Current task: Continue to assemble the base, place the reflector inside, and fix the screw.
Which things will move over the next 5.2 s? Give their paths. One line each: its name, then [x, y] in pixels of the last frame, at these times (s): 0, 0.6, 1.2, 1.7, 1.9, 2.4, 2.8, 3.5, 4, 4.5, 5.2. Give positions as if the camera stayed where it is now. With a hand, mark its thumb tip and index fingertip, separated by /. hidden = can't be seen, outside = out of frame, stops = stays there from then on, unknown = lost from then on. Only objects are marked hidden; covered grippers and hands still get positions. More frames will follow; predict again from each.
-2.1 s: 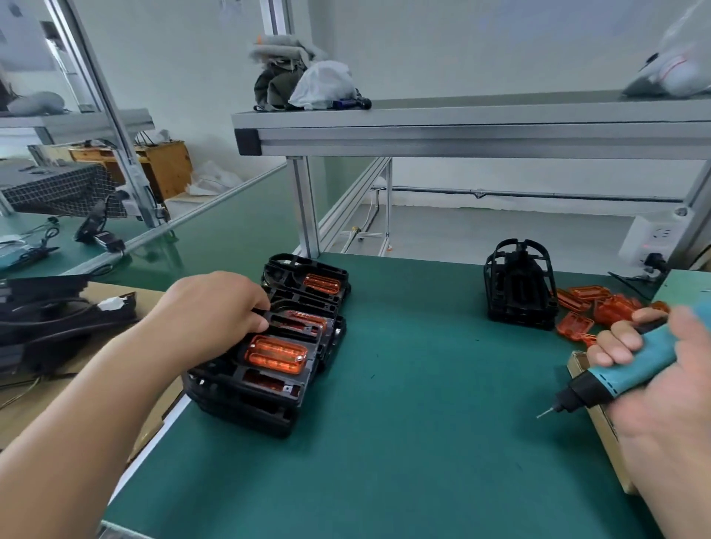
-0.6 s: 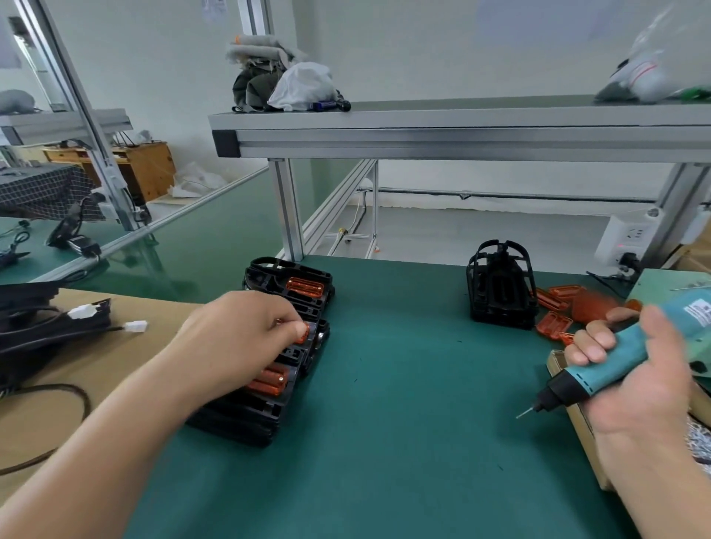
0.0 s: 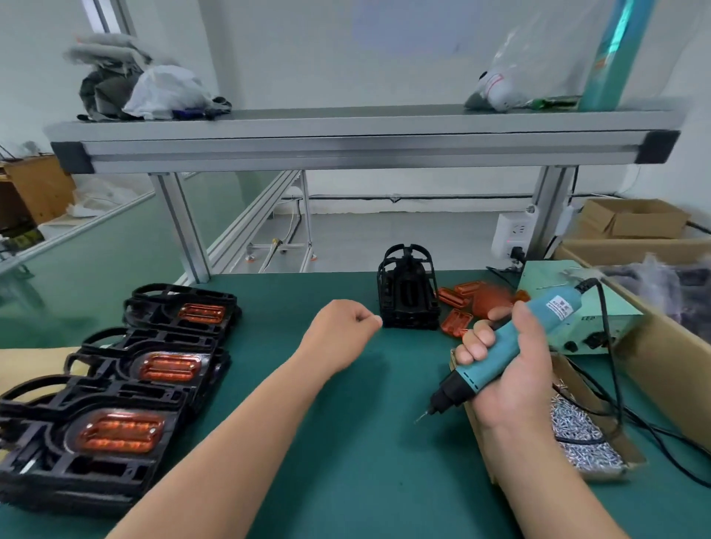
teal electric screwdriver: [505, 345] [508, 349] [508, 349] [511, 348] [515, 347] [538, 345] [564, 342] [570, 349] [570, 351] [554, 345] [513, 346]
black plastic base frame: [408, 281] [408, 281] [375, 308] [352, 413] [356, 416] [343, 434] [353, 449] [361, 459] stops
orange reflector: hidden hidden hidden [459, 323] [459, 323] [459, 323] [459, 323] [471, 326] [478, 327] [378, 406] [357, 434]
left hand: [374, 320]/[355, 337] [378, 280]/[368, 297] [342, 321]/[335, 333] [337, 432]/[316, 454] [352, 465]/[355, 438] [371, 467]/[352, 427] [400, 497]/[386, 439] [486, 328]/[481, 321] [470, 318]/[461, 331] [375, 390]/[369, 397] [351, 409]/[346, 425]
right hand: [509, 303]/[493, 318] [512, 305]/[496, 318] [514, 305]/[501, 319] [515, 305]/[503, 320] [517, 305]/[504, 320] [546, 302]/[530, 316] [578, 302]/[561, 314] [583, 308]/[567, 318] [588, 311]/[569, 320] [564, 304]/[548, 316] [512, 308]/[497, 321]

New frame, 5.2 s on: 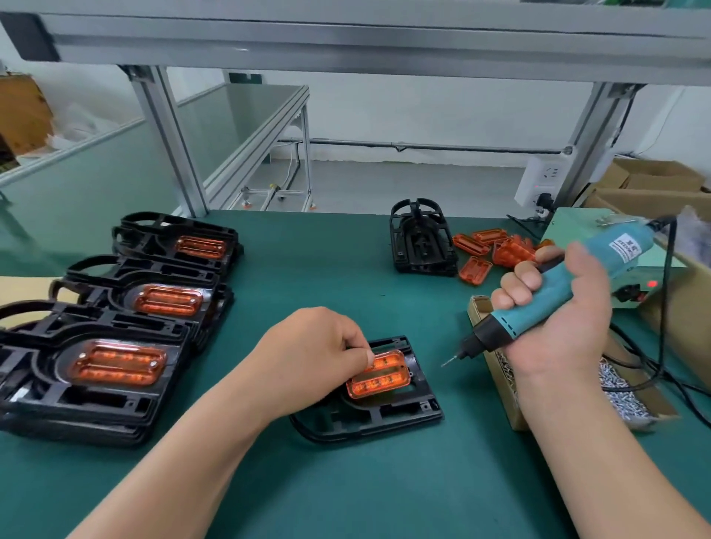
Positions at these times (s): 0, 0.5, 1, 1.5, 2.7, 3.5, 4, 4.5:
teal electric screwdriver: [555, 291] [552, 291] [555, 291] [574, 288] [566, 290] [566, 290] [586, 287] [570, 288]
black plastic base frame: [364, 395] [364, 395] [367, 393] [381, 432] stops
orange reflector: [378, 376] [393, 378] [388, 379] [410, 428] stops
small silver screw: hidden hidden hidden hidden hidden hidden [418, 354] [430, 362]
left hand: [369, 350]/[363, 366] [380, 350]/[366, 363] [379, 340]/[370, 325] [412, 409]/[389, 365] [371, 331]/[388, 313] [384, 318]/[393, 321] [420, 359]/[426, 348] [431, 366]/[438, 355]
right hand: [559, 249]/[541, 262] [554, 249]/[537, 263] [560, 248]/[542, 262] [580, 246]/[561, 258] [572, 246]/[553, 261] [572, 247]/[554, 261] [609, 235]/[578, 249] [593, 235]/[558, 252]

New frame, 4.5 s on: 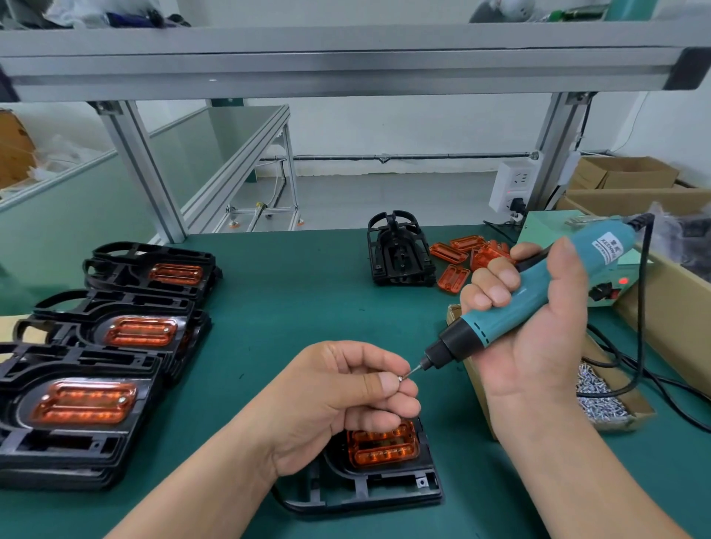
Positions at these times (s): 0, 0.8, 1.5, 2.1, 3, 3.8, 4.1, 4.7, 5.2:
teal electric screwdriver: [531, 293] [512, 298] [495, 294] [473, 299] [432, 303] [456, 309] [458, 304] [504, 300] [498, 304]
small silver screw: [401, 378] [399, 375] [413, 413] [410, 436] hidden hidden hidden [414, 446] [414, 446]
left hand: [401, 381]/[409, 370] [391, 380]/[398, 371] [394, 422]/[375, 384] [391, 420]/[374, 385] [387, 422]/[374, 391] [391, 424]/[378, 389] [393, 431]/[384, 391] [345, 347]/[361, 331] [360, 343]/[369, 363]
right hand: [549, 241]/[517, 259] [533, 244]/[501, 265] [496, 246]/[471, 268] [453, 262]/[435, 284] [374, 319]/[393, 351] [413, 314]/[394, 320] [413, 313]/[393, 319] [513, 251]/[487, 273] [504, 254]/[478, 275]

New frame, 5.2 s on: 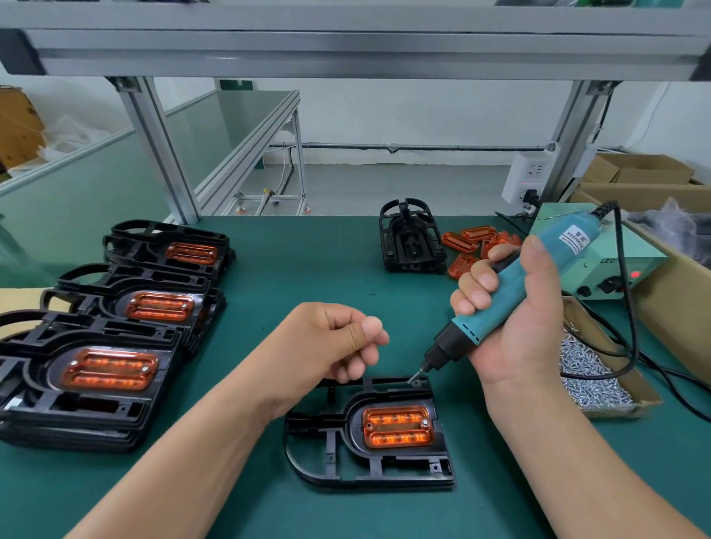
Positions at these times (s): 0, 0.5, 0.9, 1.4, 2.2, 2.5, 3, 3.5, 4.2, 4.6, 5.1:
teal electric screwdriver: [513, 289] [539, 285] [538, 283] [532, 286] [514, 282] [498, 286] [455, 297] [451, 297] [319, 301] [338, 296] [380, 283]
small silver screw: hidden hidden [410, 366] [413, 370] [405, 368] [391, 385] [362, 425] [357, 432] hidden hidden [368, 431]
left hand: [375, 324]/[383, 343] [380, 349]/[391, 355] [402, 370]/[413, 364] [406, 376]/[414, 369] [402, 370]/[414, 336] [376, 350]/[387, 331] [356, 392]/[369, 378] [358, 393]/[371, 377] [342, 390]/[327, 394] [347, 389]/[335, 392] [350, 392]/[351, 395]
right hand: [521, 241]/[495, 260] [567, 234]/[525, 252] [566, 235]/[526, 253] [555, 236]/[517, 253] [541, 233]/[496, 250] [522, 237]/[480, 258] [452, 263]/[420, 277] [440, 276]/[406, 286] [272, 316]/[304, 341] [287, 320]/[323, 342] [320, 307]/[313, 307]

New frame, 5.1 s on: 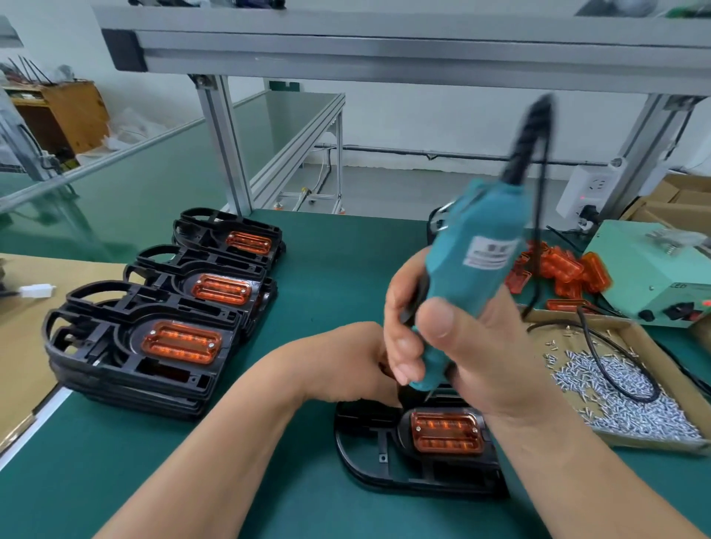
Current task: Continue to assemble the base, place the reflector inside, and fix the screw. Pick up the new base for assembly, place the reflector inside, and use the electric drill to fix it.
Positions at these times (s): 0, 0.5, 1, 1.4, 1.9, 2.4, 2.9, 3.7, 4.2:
teal electric screwdriver: [464, 283] [580, 289] [573, 294] [577, 295] [556, 302] [555, 305] [547, 307] [541, 308] [542, 308]
black plastic base frame: [419, 439] [410, 423] [361, 329] [367, 320] [333, 290] [313, 284] stops
orange reflector: [447, 433] [438, 420] [382, 321] [384, 310] [343, 277] [317, 267] stops
small silver screw: [419, 430] [410, 415] hidden hidden hidden hidden hidden hidden hidden
left hand: [400, 390]/[406, 392] [397, 376]/[413, 371] [362, 299]/[356, 288] [388, 336]/[371, 306] [370, 289]/[323, 283] [357, 285]/[323, 270] [429, 249]/[407, 241] [441, 252]/[418, 259] [423, 260]/[418, 259]
right hand: [409, 301]/[389, 301] [597, 241]/[561, 258] [595, 242]/[552, 262] [597, 244]/[557, 262] [559, 253]/[534, 271] [555, 255]/[531, 272] [549, 258]/[527, 274] [549, 260]/[519, 278] [553, 258]/[519, 276]

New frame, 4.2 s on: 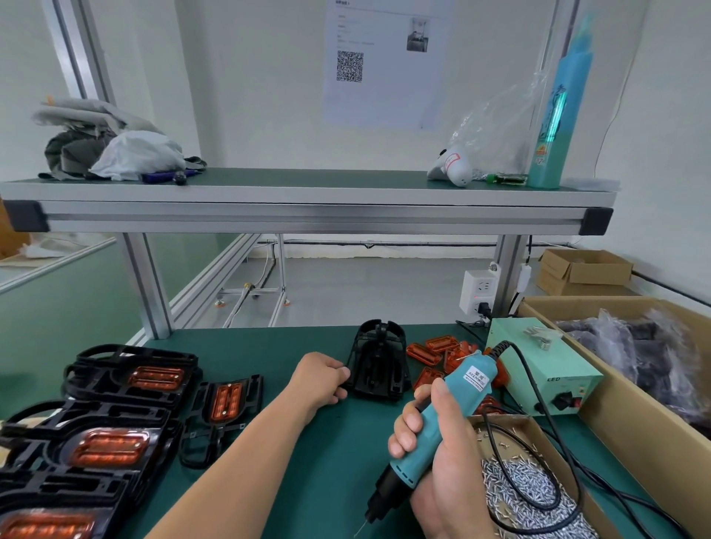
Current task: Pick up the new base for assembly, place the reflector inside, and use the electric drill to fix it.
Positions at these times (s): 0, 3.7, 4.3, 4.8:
teal electric screwdriver: [433, 431] [568, 409] [567, 410] [554, 411]
black plastic base frame: [377, 358] [343, 538] stops
left hand: [343, 373]/[340, 371] [488, 513]/[488, 514] [433, 400]/[439, 408] [438, 386]/[422, 394]
right hand: [434, 381]/[413, 397] [578, 371]/[563, 379] [580, 369]/[563, 381] [574, 370]/[555, 378]

